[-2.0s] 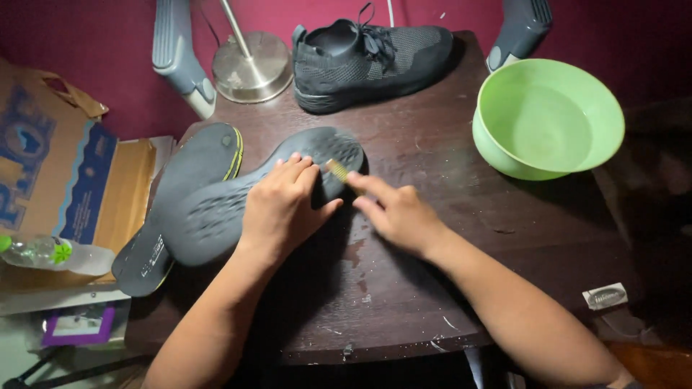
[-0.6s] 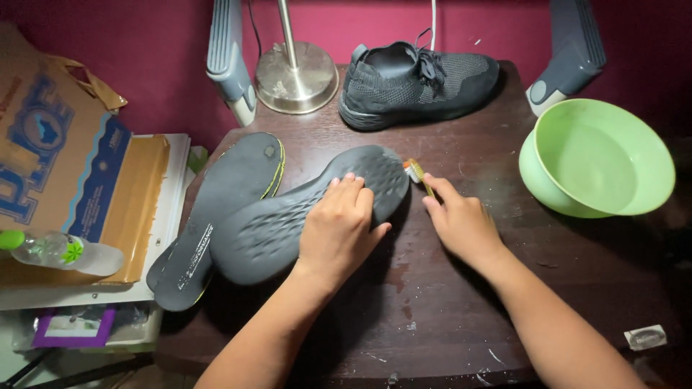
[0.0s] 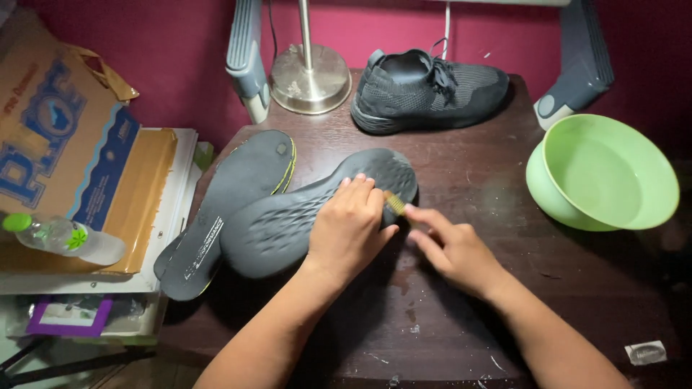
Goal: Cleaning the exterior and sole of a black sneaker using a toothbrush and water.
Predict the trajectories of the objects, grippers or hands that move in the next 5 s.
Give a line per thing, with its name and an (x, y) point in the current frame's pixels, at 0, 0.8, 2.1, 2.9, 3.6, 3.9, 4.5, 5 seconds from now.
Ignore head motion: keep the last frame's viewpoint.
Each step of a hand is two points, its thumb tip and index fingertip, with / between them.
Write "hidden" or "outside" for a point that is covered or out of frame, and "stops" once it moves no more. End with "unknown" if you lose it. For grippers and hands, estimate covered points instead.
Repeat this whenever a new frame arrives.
yellow toothbrush: (419, 220) (440, 204) (446, 170) (416, 184) (419, 193) (417, 194) (423, 176) (406, 190)
left hand: (391, 232)/(377, 199) (394, 234)/(377, 181) stops
right hand: (414, 234)/(405, 214) (434, 213)/(428, 193) (439, 170)/(435, 148) (408, 195)/(401, 176) (413, 204)/(403, 185) (411, 202)/(399, 181) (419, 178)/(412, 163) (396, 194)/(392, 184)

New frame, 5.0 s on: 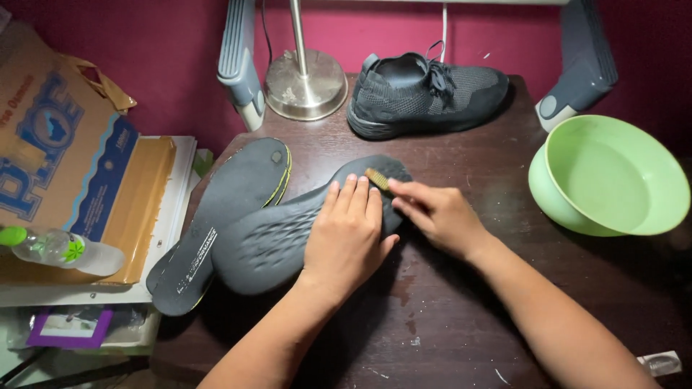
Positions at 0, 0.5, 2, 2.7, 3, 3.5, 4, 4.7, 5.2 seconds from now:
yellow toothbrush: (404, 197) (435, 186) (419, 194) (428, 181) (433, 197) (432, 193) (421, 206) (413, 222) (422, 230)
left hand: (393, 242)/(375, 189) (392, 242)/(373, 189) (389, 236)/(370, 188) (390, 236)/(372, 189) (390, 233)/(369, 185) (390, 220)/(360, 180) (389, 219)/(359, 180) (383, 232)/(354, 174) (382, 234)/(360, 165)
right hand: (394, 201)/(389, 190) (422, 182)/(416, 170) (406, 198)/(402, 184) (417, 186)/(411, 174) (426, 196)/(419, 182) (422, 190)/(417, 181) (413, 211)/(406, 199) (405, 230)/(392, 215) (400, 232)/(386, 219)

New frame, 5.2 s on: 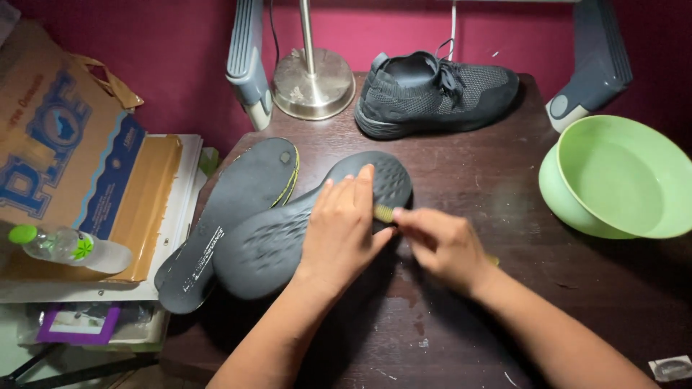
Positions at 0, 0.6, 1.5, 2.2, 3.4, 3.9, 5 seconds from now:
black knit sneaker: (310, 224) (310, 224) (310, 227) (310, 226) (310, 226) (315, 221) (379, 206)
yellow toothbrush: (429, 232) (457, 195) (444, 200) (433, 218) (430, 233) (451, 193) (447, 229)
left hand: (389, 236)/(367, 167) (389, 236)/(369, 169) (388, 238)/(370, 168) (387, 239)/(374, 170) (389, 236)/(374, 168) (331, 262)/(311, 213) (392, 243)/(379, 175)
right hand: (406, 235)/(393, 221) (437, 187)/(428, 177) (421, 188)/(414, 182) (416, 218)/(399, 208) (402, 234)/(388, 223) (434, 182)/(429, 176) (422, 229)/(404, 215)

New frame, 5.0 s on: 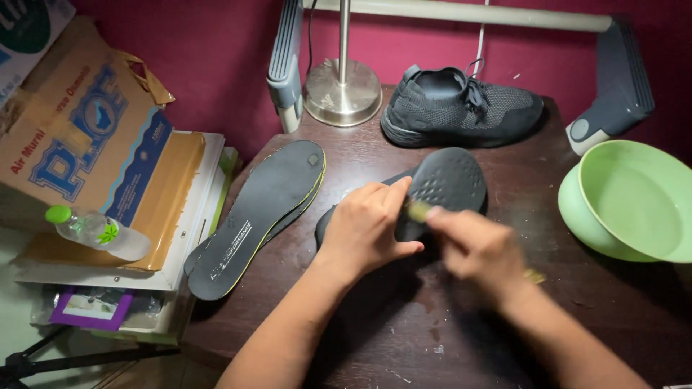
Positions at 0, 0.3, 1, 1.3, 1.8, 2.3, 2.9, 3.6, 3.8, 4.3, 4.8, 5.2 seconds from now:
yellow toothbrush: (467, 238) (516, 204) (451, 258) (500, 210) (512, 208) (516, 205) (509, 215) (451, 251) (501, 205) (515, 203) (511, 204) (492, 214)
left hand: (412, 248)/(406, 181) (410, 248)/(407, 174) (407, 240)/(411, 184) (411, 251)/(410, 177) (411, 250)/(410, 191) (412, 249)/(409, 193) (419, 255)/(405, 200) (405, 236)/(406, 190) stops
right hand: (442, 236)/(426, 221) (498, 190)/(491, 179) (418, 255)/(404, 241) (477, 193)/(470, 185) (490, 191)/(483, 185) (492, 188)/(484, 179) (498, 188)/(497, 188) (429, 255)/(405, 237) (482, 193)/(477, 183) (494, 188)/(486, 177) (489, 188)/(484, 176) (474, 205)/(462, 194)

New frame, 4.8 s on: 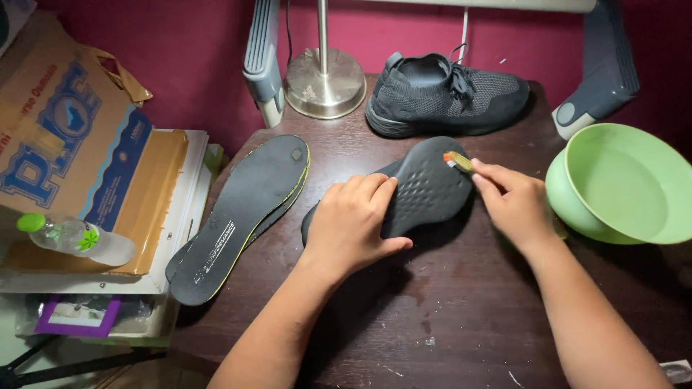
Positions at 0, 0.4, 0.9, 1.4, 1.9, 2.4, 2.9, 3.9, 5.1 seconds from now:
black knit sneaker: (391, 200) (389, 200) (391, 200) (389, 200) (390, 199) (388, 201) (389, 200) (413, 211) (416, 233)
yellow toothbrush: (500, 191) (481, 202) (477, 203) (482, 199) (474, 208) (464, 215) (446, 235) (521, 173) (485, 208)
left hand: (402, 244)/(392, 180) (400, 246)/(391, 181) (399, 244)/(390, 181) (399, 245)/(390, 180) (399, 245)/(390, 181) (401, 244)/(391, 181) (404, 241)/(390, 180) (367, 213)/(398, 199) (356, 232)/(373, 177)
right hand: (477, 176)/(472, 164) (462, 194)/(450, 184) (456, 194)/(445, 182) (459, 188)/(453, 180) (454, 201)/(441, 190) (444, 207)/(430, 194) (418, 237)/(403, 227) (520, 180)/(534, 157) (452, 212)/(453, 206)

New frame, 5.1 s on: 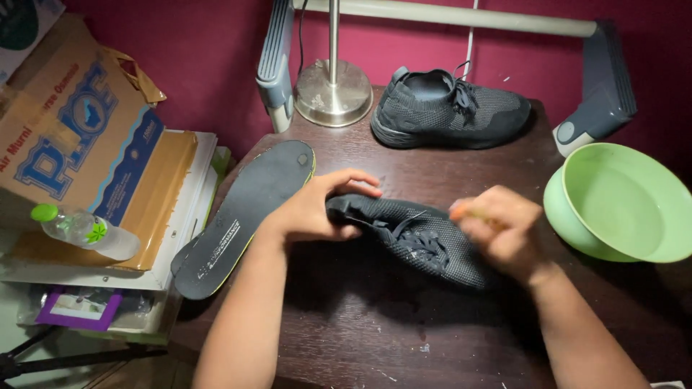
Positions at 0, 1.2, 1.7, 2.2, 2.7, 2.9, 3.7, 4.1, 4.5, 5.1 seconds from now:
black knit sneaker: (416, 240) (411, 285) (386, 284) (405, 270) (406, 259) (372, 247) (384, 248) (385, 249) (383, 249) (380, 246)
yellow toothbrush: (484, 219) (445, 223) (441, 242) (447, 217) (500, 203) (461, 209) (489, 198) (486, 192) (477, 196) (474, 195)
left hand: (359, 235)/(378, 183) (387, 190)/(392, 183) (400, 233)/(411, 227) (410, 209)/(400, 206) (386, 185)/(382, 190) (354, 171)/(361, 175) (384, 193)/(385, 181) (365, 168)/(372, 184) (368, 170)/(371, 185) (374, 191)/(373, 169)
right hand: (453, 222)/(453, 216) (432, 234)/(439, 240) (414, 260)/(422, 250) (427, 235)/(441, 224) (462, 200)/(473, 204) (431, 214)/(438, 198) (450, 209)/(462, 177) (450, 207)/(458, 179) (449, 206)/(461, 184) (448, 200)/(459, 177)

